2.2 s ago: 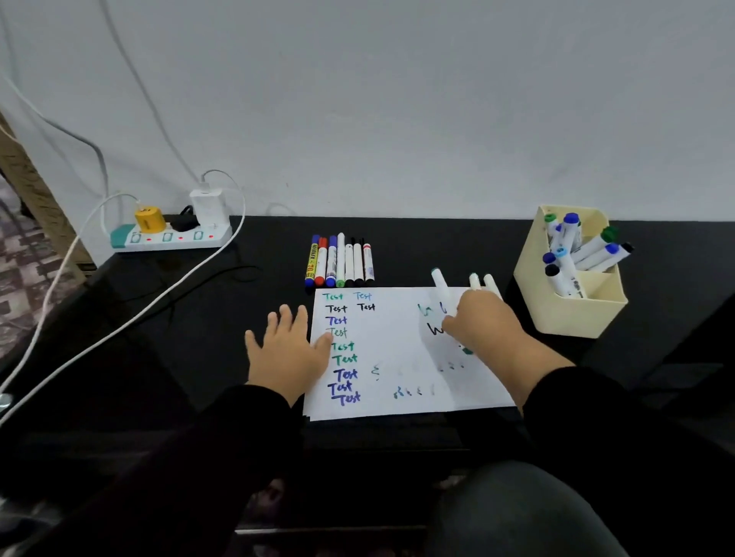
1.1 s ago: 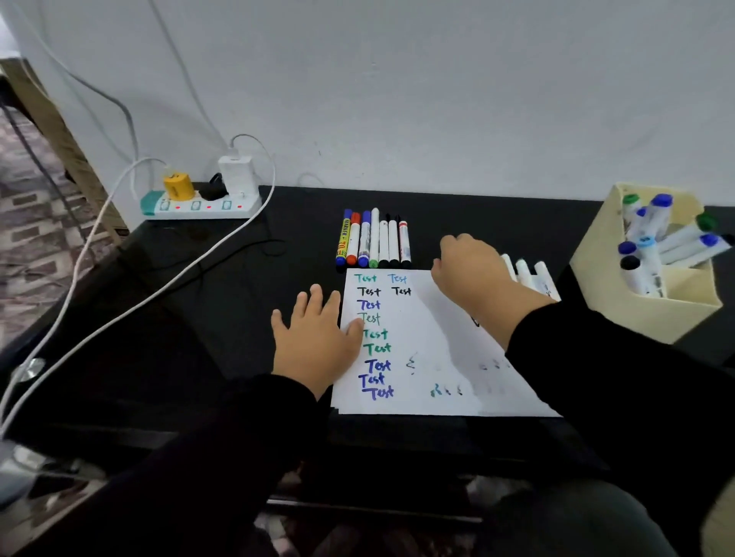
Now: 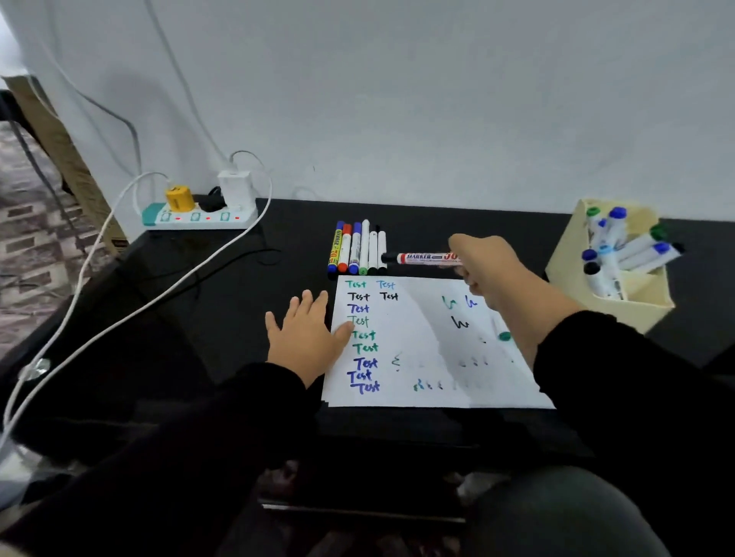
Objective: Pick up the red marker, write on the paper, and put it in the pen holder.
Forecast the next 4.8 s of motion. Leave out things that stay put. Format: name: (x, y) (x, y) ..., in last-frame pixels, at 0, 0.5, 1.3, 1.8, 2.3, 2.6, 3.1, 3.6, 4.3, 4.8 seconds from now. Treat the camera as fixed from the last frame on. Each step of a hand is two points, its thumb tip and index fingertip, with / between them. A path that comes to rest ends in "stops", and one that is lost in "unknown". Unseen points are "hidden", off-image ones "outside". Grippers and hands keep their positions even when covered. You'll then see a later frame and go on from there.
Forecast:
white marker with red band and black cap: (430, 258) (418, 283) (424, 263) (457, 262) (442, 275) (435, 282) (428, 285) (435, 284) (439, 284) (446, 281)
left hand: (350, 317)/(321, 287) (381, 301)/(380, 286) (390, 298)/(389, 314) (360, 301)/(359, 307) (357, 320)/(354, 304) (350, 317)/(343, 298) (351, 317)/(349, 305) stops
right hand: (456, 251)/(446, 263) (438, 250)/(428, 271) (397, 270)/(400, 276) (436, 266)/(442, 269) (406, 268)/(425, 280) (409, 278)/(427, 289) (400, 280)/(419, 291) (411, 288)/(426, 291) (420, 289)/(433, 291) (426, 288)/(438, 289)

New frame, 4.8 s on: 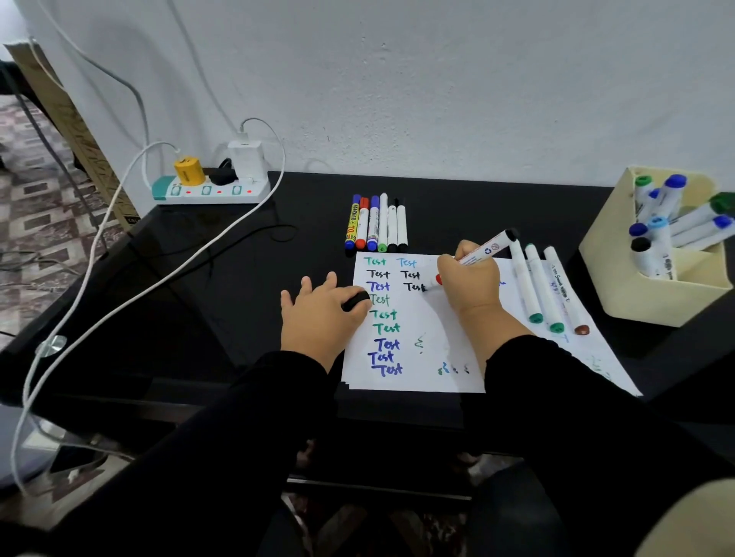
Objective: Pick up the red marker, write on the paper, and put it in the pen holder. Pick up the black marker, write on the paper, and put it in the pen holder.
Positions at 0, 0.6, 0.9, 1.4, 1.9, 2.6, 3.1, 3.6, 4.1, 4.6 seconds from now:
white marker with red band and black cap: (472, 258) (489, 225) (488, 228) (495, 211) (501, 229) (594, 236) (639, 255) (649, 246) (647, 260) (647, 260)
left hand: (370, 296)/(364, 283) (391, 267)/(386, 248) (425, 271)/(420, 245) (415, 220)/(426, 260) (421, 229)/(442, 228) (358, 300)/(339, 275) stops
right hand: (450, 266)/(463, 267) (446, 213)/(471, 232) (439, 223)/(466, 236) (463, 181)/(468, 217) (475, 224)/(475, 235) (562, 245)/(599, 216) (615, 257)/(659, 251) (611, 257)/(665, 256) (560, 249)/(575, 245) (448, 243)/(450, 240)

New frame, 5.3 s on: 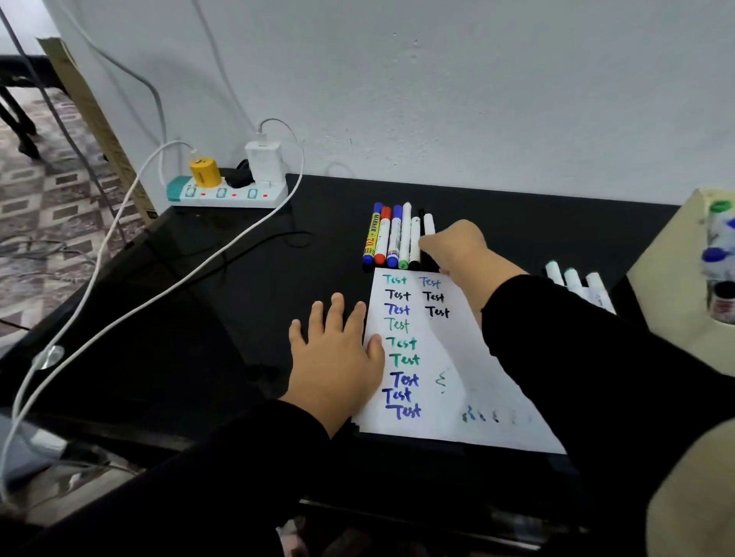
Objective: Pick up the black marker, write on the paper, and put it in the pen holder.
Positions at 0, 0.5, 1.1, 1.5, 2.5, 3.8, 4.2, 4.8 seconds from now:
plain white marker with black cap: (430, 232) (476, 271) (500, 325) (495, 300) (526, 301) (505, 328) (509, 327) (522, 326)
left hand: (374, 328)/(356, 291) (374, 325)/(352, 281) (439, 320)/(441, 300) (439, 313)/(440, 327) (406, 324)/(399, 310) (381, 332)/(376, 305) stops
right hand: (427, 245)/(436, 249) (496, 276)/(482, 280) (472, 262)/(466, 295) (450, 269)/(445, 288) (465, 273)/(472, 287) (460, 306)/(486, 318) (470, 306)/(491, 315) (481, 307)/(499, 313)

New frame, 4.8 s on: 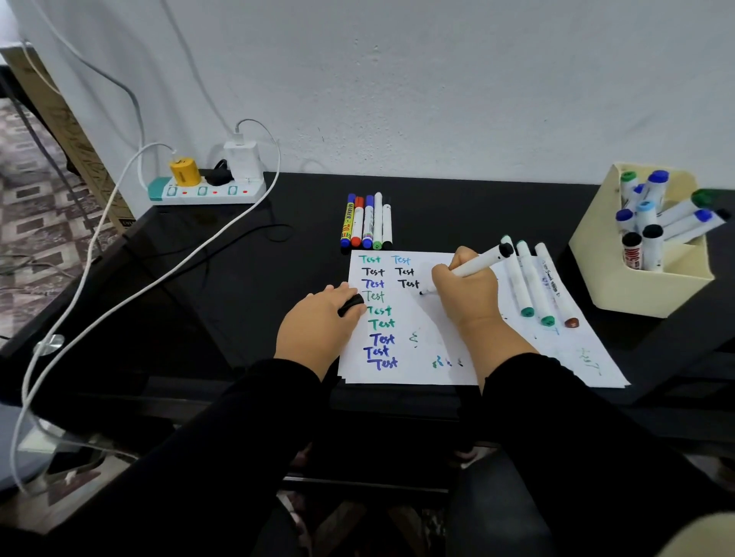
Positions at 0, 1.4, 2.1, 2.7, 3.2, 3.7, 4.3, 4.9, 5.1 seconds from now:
plain white marker with black cap: (469, 269) (479, 228) (423, 242) (464, 261) (499, 260) (503, 267) (508, 277) stops
black-capped marker with printed label: (387, 224) (387, 224) (387, 224) (387, 224) (387, 224) (387, 224) (385, 219) (427, 227) (435, 240)
left hand: (360, 301)/(356, 280) (410, 266)/(406, 249) (364, 254)/(373, 234) (353, 293)/(324, 261) (352, 295)/(329, 267) (353, 295)/(329, 266) (351, 293)/(328, 263) (351, 292)/(327, 257) (379, 294)/(358, 239)
right hand: (445, 273)/(458, 274) (415, 224)/(446, 240) (447, 227)/(437, 237) (468, 276)/(479, 293) (505, 295)/(505, 257) (460, 231)/(469, 234) (384, 233)/(394, 232) (451, 225)/(443, 236) (474, 231)/(462, 253)

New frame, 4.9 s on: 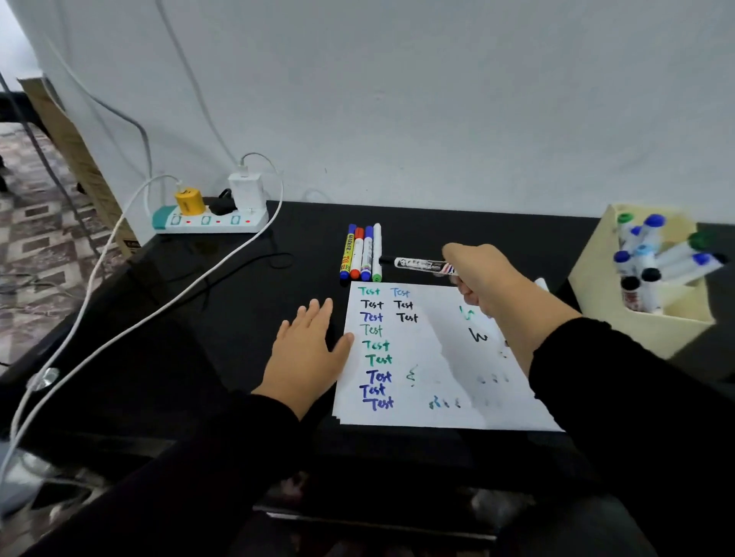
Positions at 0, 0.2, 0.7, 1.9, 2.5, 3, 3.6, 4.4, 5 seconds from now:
black-capped marker with printed label: (426, 265) (435, 282) (452, 290) (426, 290) (451, 290) (454, 304) (455, 308) (461, 308) (467, 307)
left hand: (350, 328)/(326, 291) (378, 332)/(357, 276) (411, 306)/(408, 285) (395, 319)/(387, 337) (360, 313)/(354, 307) (359, 333)/(354, 317) (358, 331)/(350, 309) stops
right hand: (451, 263)/(442, 273) (474, 271)/(461, 294) (448, 245)/(449, 280) (401, 296)/(399, 297) (420, 277)/(424, 299) (421, 294)/(439, 309) (433, 304)/(449, 313) (439, 311)/(456, 314) (448, 311)/(463, 313)

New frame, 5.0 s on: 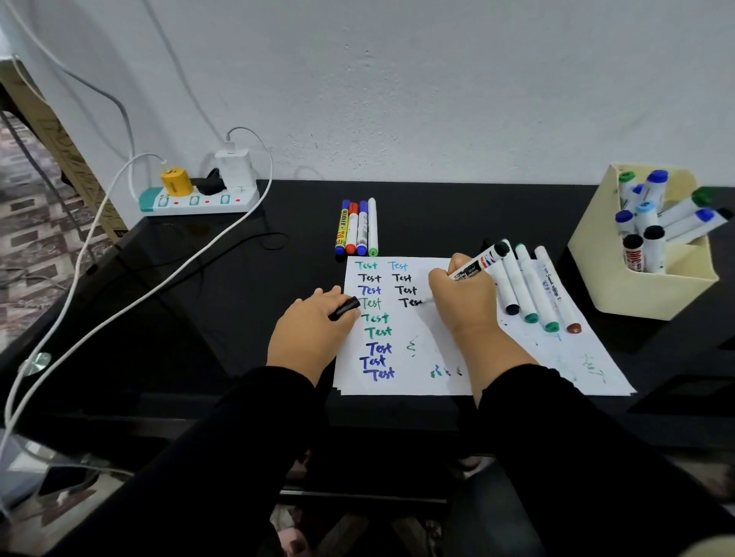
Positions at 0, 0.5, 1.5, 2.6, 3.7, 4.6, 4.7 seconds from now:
black-capped marker with printed label: (465, 272) (482, 268) (480, 242) (463, 247) (633, 217) stops
left hand: (356, 304)/(343, 281) (355, 305)/(348, 286) (412, 292)/(410, 267) (404, 278)/(402, 263) (363, 307)/(339, 278) stops
right hand: (446, 280)/(461, 280) (451, 277)/(466, 277) (432, 234)/(471, 252) (425, 235)/(443, 252) (618, 214)/(656, 211) (640, 232)/(674, 209) (638, 243)/(668, 221)

